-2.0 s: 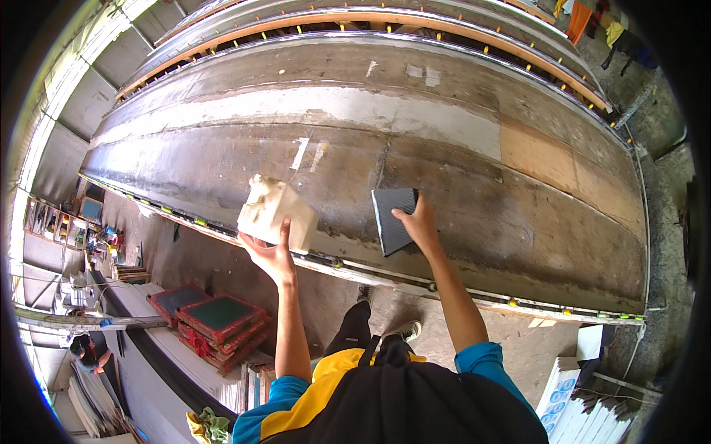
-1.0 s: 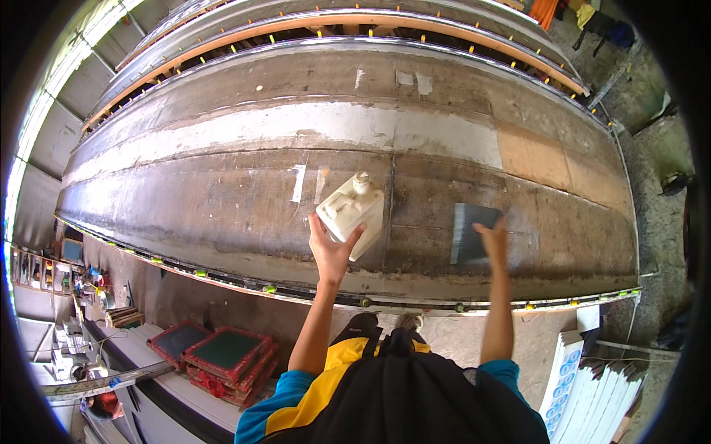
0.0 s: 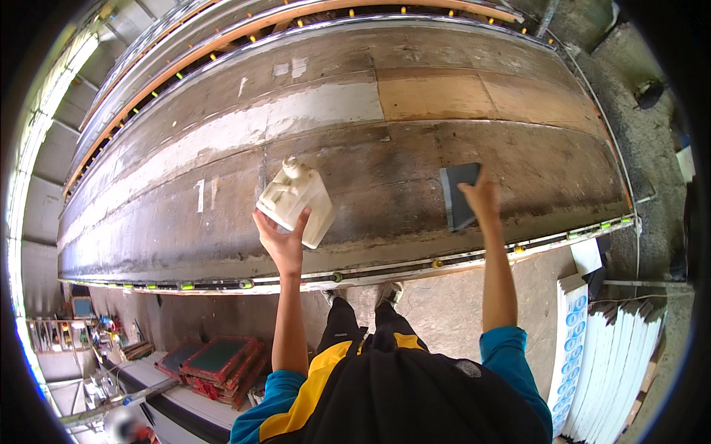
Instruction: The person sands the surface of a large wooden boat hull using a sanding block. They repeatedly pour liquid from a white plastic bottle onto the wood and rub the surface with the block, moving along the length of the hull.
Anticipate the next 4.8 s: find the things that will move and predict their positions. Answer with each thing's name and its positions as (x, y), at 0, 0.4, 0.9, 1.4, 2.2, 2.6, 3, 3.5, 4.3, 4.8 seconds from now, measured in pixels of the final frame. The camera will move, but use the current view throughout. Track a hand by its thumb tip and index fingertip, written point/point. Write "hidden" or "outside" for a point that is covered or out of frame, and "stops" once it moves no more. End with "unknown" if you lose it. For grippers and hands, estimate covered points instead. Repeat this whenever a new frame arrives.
white plastic jug: (297, 202) (294, 209) (301, 206) (361, 152) (437, 121) (450, 117) (427, 112) (324, 128) (319, 137) (317, 141)
dark gray flat sanding block: (460, 194) (462, 193) (381, 170) (515, 175) (546, 217) (555, 194) (480, 163) (431, 145) (415, 124) (390, 142)
left hand: (308, 208)/(275, 201) (306, 218)/(273, 208) (313, 216)/(278, 208) (380, 163)/(378, 125) (453, 131)/(468, 120) (464, 126)/(476, 106) (431, 118)/(408, 85) (330, 139)/(299, 117) (327, 145)/(298, 132) (322, 148)/(300, 130)
right hand: (459, 185)/(481, 168) (462, 186)/(475, 164) (379, 162)/(399, 136) (521, 169)/(537, 161) (549, 214)/(566, 212) (558, 189)/(572, 184) (483, 173)/(491, 153) (428, 144)/(432, 124) (420, 131)/(417, 112) (402, 150)/(393, 133)

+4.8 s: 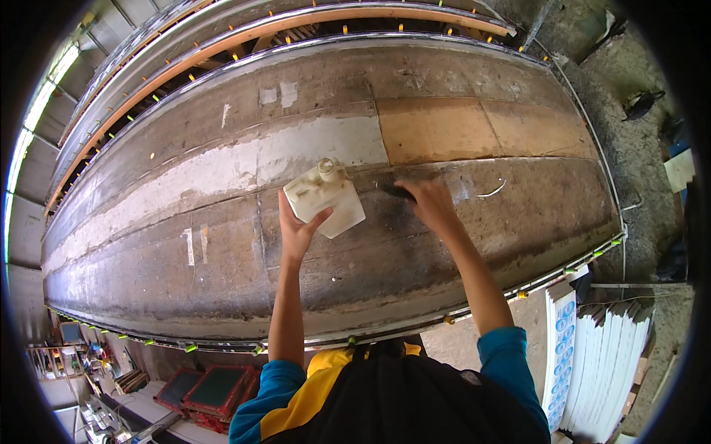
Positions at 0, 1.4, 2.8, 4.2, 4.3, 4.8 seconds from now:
white plastic jug: (324, 200) (322, 182) (318, 218) (322, 214) (326, 213) (351, 205)
dark gray flat sanding block: (398, 191) (394, 172) (424, 176) (417, 173) (382, 193) (497, 188)
left hand: (330, 208)/(303, 185) (315, 194)/(293, 165) (316, 234)/(294, 204) (313, 230)/(296, 199) (318, 228)/(302, 197) (342, 221)/(323, 186)
right hand: (410, 199)/(401, 182) (405, 182)/(399, 166) (432, 184)/(434, 163) (419, 182)/(425, 158) (387, 205)/(388, 179) (499, 182)/(514, 165)

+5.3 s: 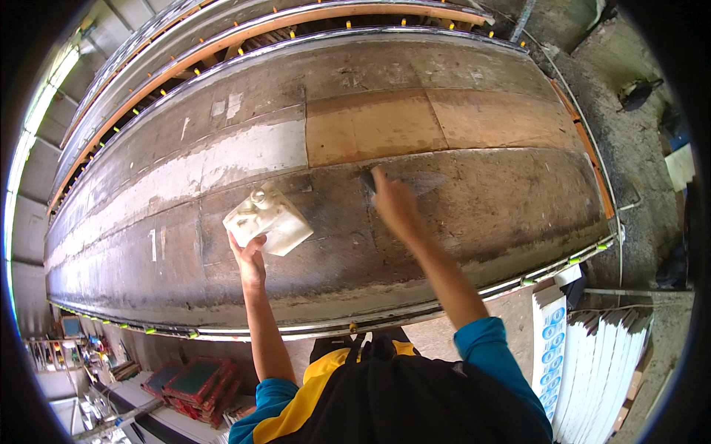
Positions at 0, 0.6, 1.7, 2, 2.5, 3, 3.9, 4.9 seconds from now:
white plastic jug: (267, 222) (255, 223) (232, 214) (230, 212) (228, 220) (222, 225) (230, 223) (225, 219)
dark gray flat sanding block: (372, 184) (366, 181) (326, 179) (349, 191) (327, 214) (343, 177) (330, 182) (326, 194)
left hand: (261, 240)/(239, 211) (249, 244)/(228, 217) (222, 232)/(214, 203) (223, 231)/(213, 201) (221, 239)/(211, 211) (217, 244)/(208, 216) (224, 242)/(215, 213) (218, 239)/(208, 209)
right hand: (378, 194)/(379, 176) (363, 177)/(363, 162) (337, 184)/(334, 170) (349, 200)/(343, 186) (340, 215)/(337, 202) (340, 175)/(353, 149) (348, 189)/(349, 172) (317, 191)/(316, 186)

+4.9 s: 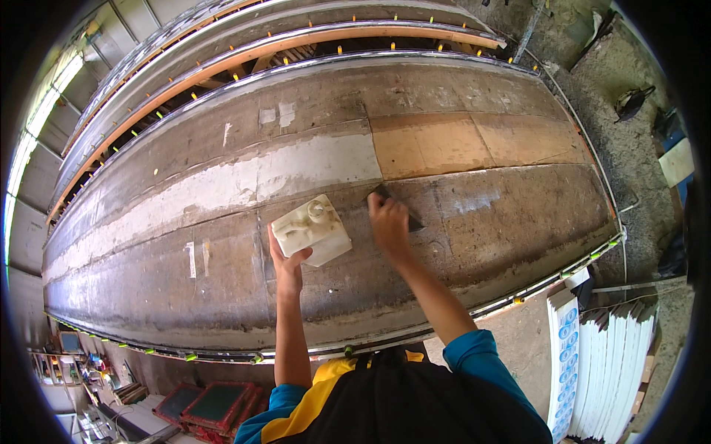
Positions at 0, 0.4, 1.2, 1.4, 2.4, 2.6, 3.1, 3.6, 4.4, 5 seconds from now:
white plastic jug: (311, 231) (308, 236) (252, 274) (252, 295) (338, 289) (350, 279) (403, 276) (438, 295) (441, 291) (432, 277)
dark gray flat sanding block: (398, 208) (383, 248) (338, 267) (338, 268) (419, 218) (404, 221) (432, 232) (490, 191) (476, 207) (446, 218)
left hand: (306, 251)/(286, 220) (306, 256)/(284, 223) (257, 297)/(229, 275) (256, 314)/(228, 293) (337, 310)/(315, 279) (346, 299)/(326, 266) (401, 299)/(376, 266) (443, 318)/(412, 296) (447, 308)/(418, 282) (444, 288)/(402, 283)
right hand: (387, 205)/(388, 200) (391, 251)/(384, 248) (336, 257)/(353, 235) (338, 257)/(360, 227) (421, 209)/(444, 188) (409, 211)/(431, 191) (443, 221)/(459, 201) (489, 189)/(488, 170) (478, 218)/(476, 203) (449, 218)/(445, 205)

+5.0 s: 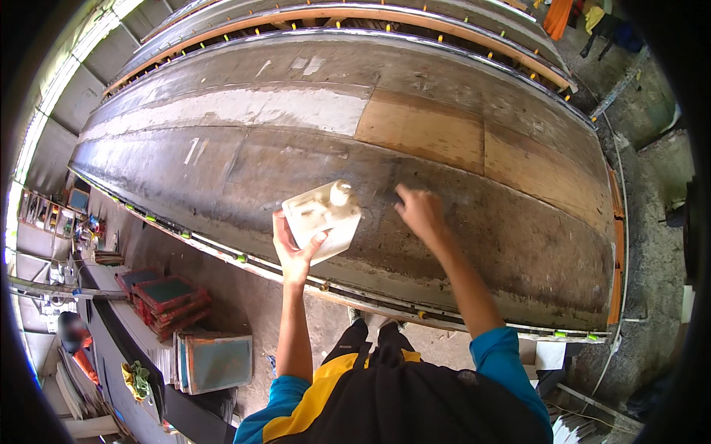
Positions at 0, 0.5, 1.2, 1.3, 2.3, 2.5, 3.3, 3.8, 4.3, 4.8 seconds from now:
white plastic jug: (323, 219) (366, 213) (401, 207) (405, 199) (365, 226) (357, 229) (270, 207) (261, 210) (253, 215) (264, 209)
dark gray flat sanding block: (401, 196) (458, 245) (527, 267) (528, 268) (472, 252) (463, 255) (414, 205) (368, 217) (467, 224) (454, 196)
left hand: (327, 233)/(296, 210) (382, 226)/(361, 191) (419, 234)/(440, 206) (424, 222)/(442, 192) (380, 225)/(361, 186) (363, 222)/(344, 190) (269, 213)/(245, 195) (259, 217)/(236, 200) (253, 220)/(232, 204) (262, 216)/(240, 199)
right hand: (405, 198)/(405, 183) (457, 249)/(465, 235) (527, 274)/(540, 270) (527, 275)/(539, 271) (473, 256)/(491, 251) (462, 259)/(482, 253) (410, 221)/(417, 203) (377, 240)/(371, 223) (467, 224)/(489, 213) (446, 204)/(457, 194)

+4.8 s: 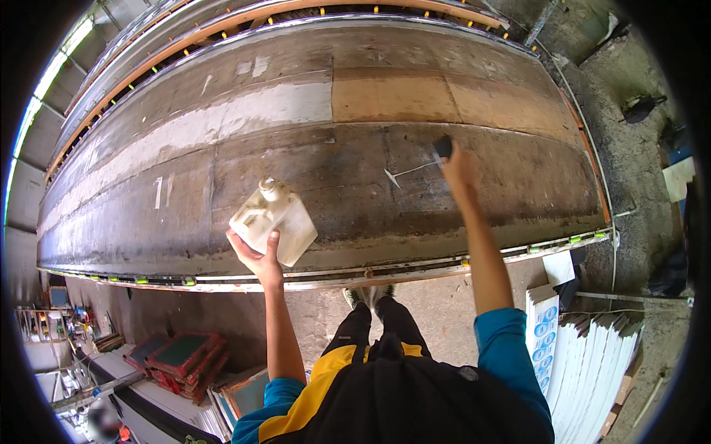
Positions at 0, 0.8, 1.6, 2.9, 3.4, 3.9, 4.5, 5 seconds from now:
white plastic jug: (273, 222) (265, 241) (264, 236) (242, 225) (235, 227) (246, 221) (267, 224) (259, 242)
dark gray flat sanding block: (443, 150) (359, 193) (340, 122) (366, 131) (340, 143) (355, 154) (365, 187) (409, 180)
left hand: (275, 230)/(241, 221) (274, 249)/(235, 248) (275, 244)/(235, 241) (250, 232)/(217, 227) (240, 234)/(208, 232) (253, 228)/(220, 223) (273, 234)/(239, 219) (267, 256)/(234, 234)
right hand: (439, 160)/(445, 148) (360, 193)/(358, 182) (349, 131)/(345, 117) (359, 124)/(370, 104) (339, 134)/(356, 111) (356, 143)/(380, 127) (364, 178)/(391, 167) (413, 182)/(430, 160)

